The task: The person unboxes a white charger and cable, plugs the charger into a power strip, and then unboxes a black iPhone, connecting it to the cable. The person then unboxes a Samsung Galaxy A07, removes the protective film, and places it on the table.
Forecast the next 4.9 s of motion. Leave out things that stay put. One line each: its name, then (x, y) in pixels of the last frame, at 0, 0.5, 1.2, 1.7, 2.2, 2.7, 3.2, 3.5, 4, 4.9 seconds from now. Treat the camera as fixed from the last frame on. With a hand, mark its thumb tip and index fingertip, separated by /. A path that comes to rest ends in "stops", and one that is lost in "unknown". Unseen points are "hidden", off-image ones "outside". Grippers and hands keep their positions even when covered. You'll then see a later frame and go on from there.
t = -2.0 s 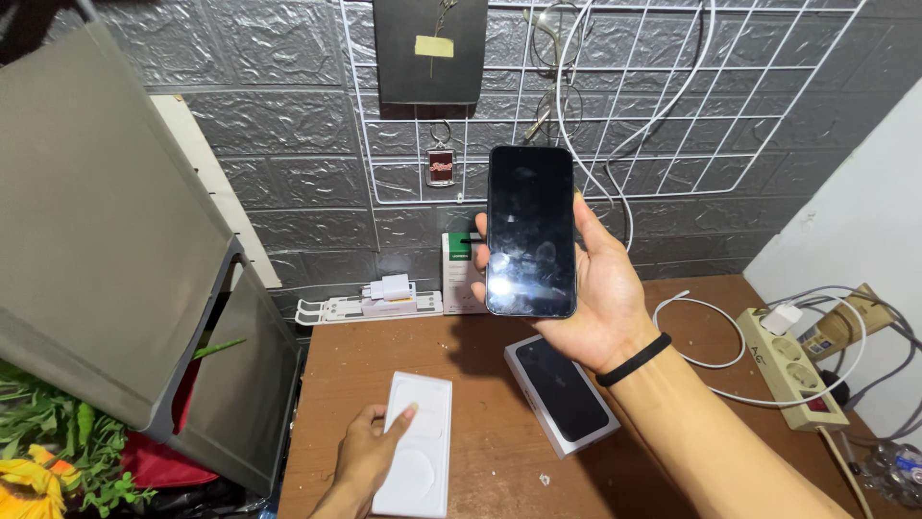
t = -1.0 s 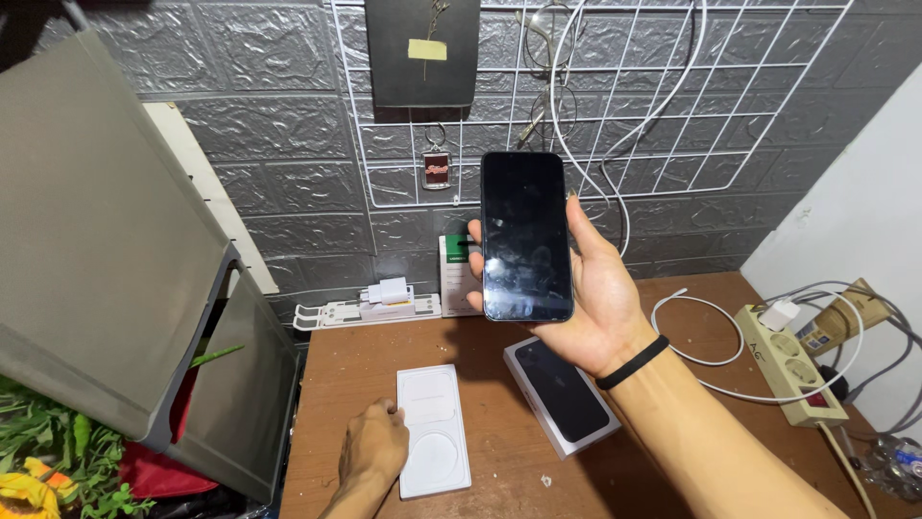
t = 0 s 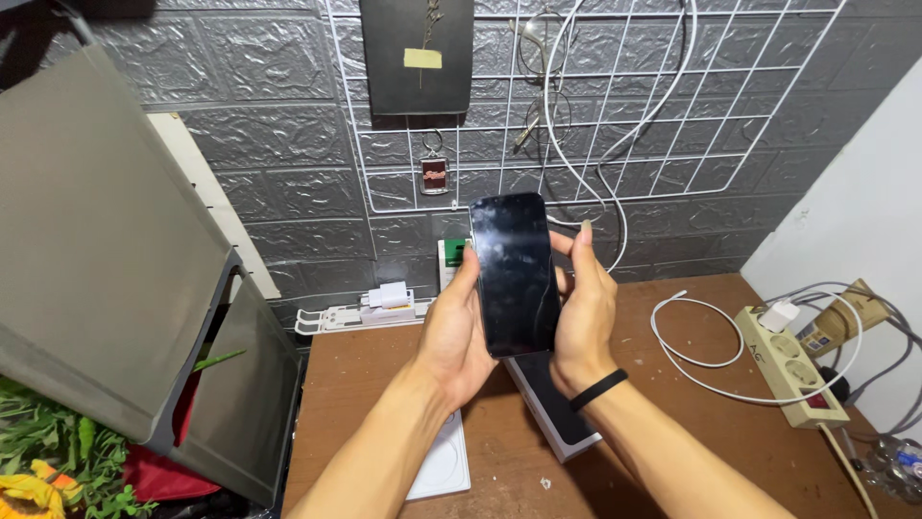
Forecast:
black iPhone: (514, 274) (505, 284) (489, 274) (450, 259) (380, 268) (359, 277) (349, 278) (347, 278) (350, 267) (450, 258)
iPhone box lid with phone picture: (556, 401) (556, 401) (554, 392) (490, 396) (401, 423) (373, 432) (371, 438) (376, 439) (390, 416) (540, 279)
left hand: (465, 246)/(527, 250) (435, 231)/(531, 234) (427, 203)/(528, 234) (378, 188)/(488, 216) (304, 202)/(418, 228) (283, 202)/(403, 234) (273, 203)/(394, 235) (270, 205)/(391, 233) (266, 197)/(389, 223) (375, 196)/(479, 214)
right hand: (592, 231)/(538, 232) (615, 278)/(592, 269) (523, 424)/(565, 361) (468, 413)/(519, 352) (382, 442)/(441, 369) (364, 450)/(427, 377) (355, 465)/(431, 386) (368, 469)/(443, 395) (417, 403)/(423, 393) (541, 295)/(545, 272)

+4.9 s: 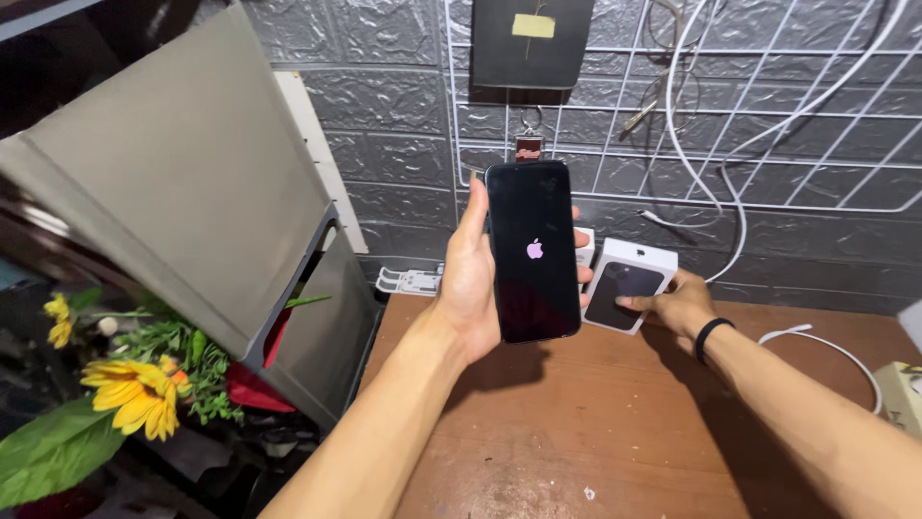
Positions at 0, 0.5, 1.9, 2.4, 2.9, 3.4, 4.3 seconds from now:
black iPhone: (533, 251) (555, 258) (530, 266) (523, 262) (523, 255) (569, 285) (622, 336)
iPhone box lid with phone picture: (628, 288) (620, 271) (618, 261) stops
left hand: (465, 175)/(574, 208) (492, 184)/(594, 218) (464, 190)/(568, 221) (460, 188)/(560, 215) (459, 177)/(563, 209) (510, 208)/(615, 247) (571, 248)/(670, 302)
right hand: (624, 303)/(632, 279) (618, 287)/(629, 258) (590, 298)/(620, 306) (538, 281)/(569, 255) (544, 263)/(531, 257) (600, 336)/(581, 341) (762, 388)/(761, 378)

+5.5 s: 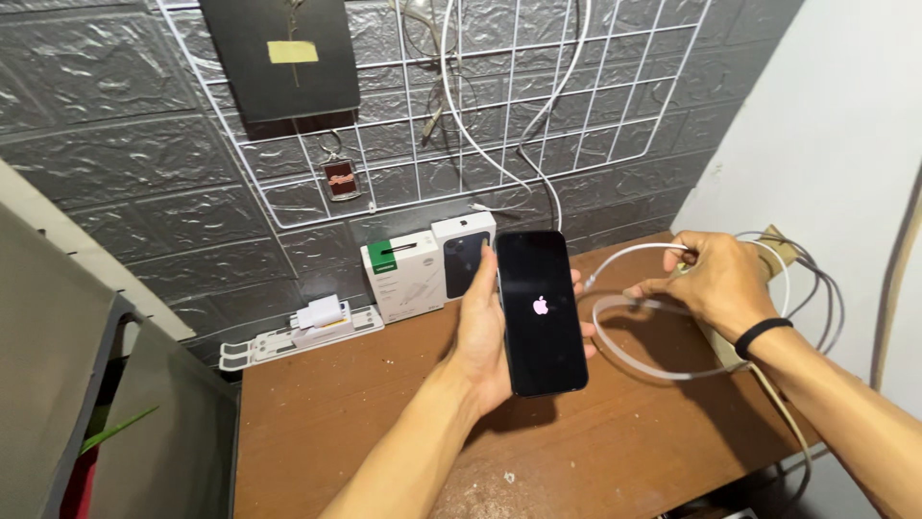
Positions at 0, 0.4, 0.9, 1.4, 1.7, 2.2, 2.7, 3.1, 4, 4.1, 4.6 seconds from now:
black iPhone: (540, 311) (569, 312) (533, 360) (534, 403) (540, 376) (551, 364) (536, 351) (529, 330) (447, 356) (446, 354) (470, 313)
white charging cable: (648, 371) (679, 389) (647, 407) (653, 433) (656, 410) (669, 392) (658, 376) (652, 371) (652, 413) (655, 416) (642, 412)
left hand: (481, 245)/(573, 272) (504, 252)/(601, 268) (472, 294)/(569, 320) (472, 337)/(565, 361) (475, 319)/(567, 335) (487, 308)/(577, 324) (473, 300)/(562, 310) (463, 278)/(557, 287) (384, 305)/(470, 302) (382, 301)/(469, 300) (406, 247)/(505, 266)
right hand: (633, 289)/(678, 282) (674, 272)/(677, 326) (611, 321)/(600, 320) (558, 313)/(564, 303) (550, 334)/(544, 336) (543, 321)/(543, 322) (606, 262)/(605, 251) (568, 283)/(560, 329) (612, 329)/(587, 324) (610, 331)/(587, 330) (620, 317)/(592, 320)

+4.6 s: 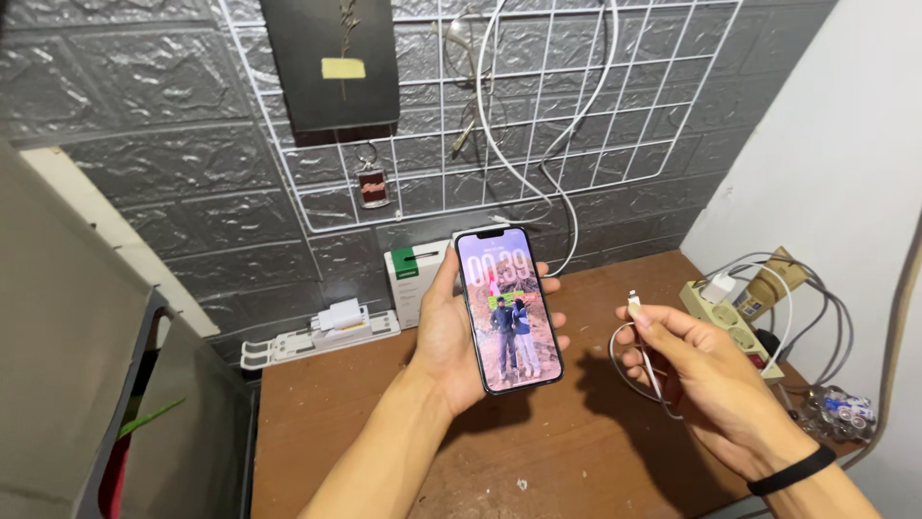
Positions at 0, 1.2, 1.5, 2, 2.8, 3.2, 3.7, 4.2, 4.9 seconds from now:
black iPhone: (507, 308) (496, 273) (489, 274) (491, 283) (493, 277) (472, 271) (464, 271) (479, 280) (482, 281)
white charging cable: (667, 408) (708, 371) (698, 371) (700, 379) (698, 386) (679, 386) (674, 379) (619, 453) (622, 455)
left hand: (450, 245)/(541, 266) (439, 244)/(506, 226) (429, 249)/(499, 227) (424, 256)/(499, 232) (420, 233)/(518, 226) (401, 228)/(497, 221) (391, 226)/(492, 219) (406, 228)/(502, 234) (410, 228)/(505, 235)
right hand: (647, 319)/(619, 321) (569, 345)/(563, 358) (543, 336)/(544, 355) (541, 341)/(543, 355) (535, 355)/(534, 367) (516, 348)/(508, 356) (495, 342)/(491, 350) (496, 317)/(487, 321) (499, 318)/(489, 319)

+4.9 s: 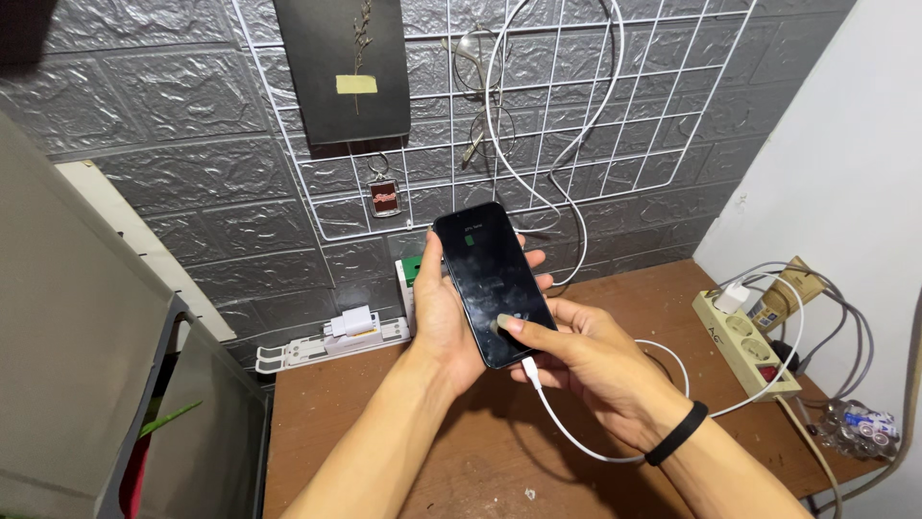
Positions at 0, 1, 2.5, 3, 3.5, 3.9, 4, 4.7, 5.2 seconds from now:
black iPhone: (494, 284) (522, 283) (639, 306) (639, 306) (642, 307) (646, 303) (644, 303) (555, 297) (529, 299)
iPhone box lid with phone picture: hidden (526, 247) (526, 247) (531, 260) (544, 257) (558, 274) (558, 291) (522, 315) (521, 314)
white charging cable: (634, 460) (695, 383) (727, 433) (725, 434) (721, 438) (722, 440) (726, 437) (681, 356) (666, 353)
left hand: (424, 231)/(518, 239) (460, 243)/(546, 256) (503, 274)/(507, 246) (495, 267)/(504, 239) (502, 262)/(513, 241) (533, 267)/(525, 247) (528, 281)/(518, 280) (507, 324)/(498, 327) (503, 325)/(499, 338)
right hand: (511, 321)/(501, 323) (510, 344)/(540, 298) (628, 329)/(649, 290) (627, 330)/(649, 290) (630, 327)/(652, 290) (635, 324)/(654, 288) (636, 326)/(652, 285) (575, 325)/(565, 277) (543, 323)/(530, 287)

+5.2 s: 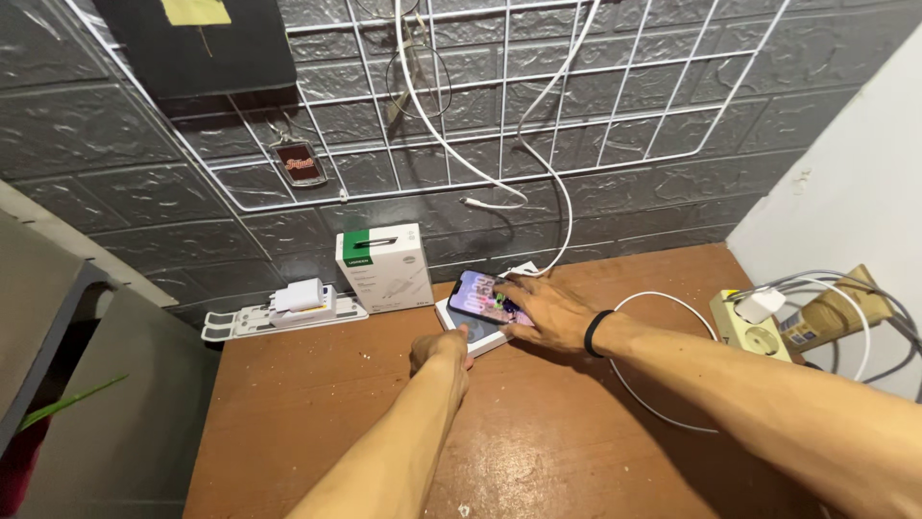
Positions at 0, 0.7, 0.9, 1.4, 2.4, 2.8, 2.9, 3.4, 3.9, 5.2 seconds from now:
iPhone box lid with phone picture: (483, 317) (488, 306) (488, 301) (493, 304) (502, 306) stops
white charging cable: (641, 402) (641, 396) (638, 393) (625, 377) (632, 370) stops
left hand: (465, 324)/(459, 338) (461, 321)/(446, 335) (457, 319)/(448, 320) (450, 333)/(447, 329) (445, 325)/(452, 321) (446, 323)/(453, 318) (446, 322)/(453, 318) (434, 387)/(441, 363) outside outside
right hand: (507, 331)/(497, 283) (504, 324)/(496, 281) (504, 321)/(493, 280) (506, 315)/(483, 283) (528, 348)/(539, 339) (520, 353)/(529, 343) (519, 352)/(528, 341) (546, 406)/(556, 391) outside outside

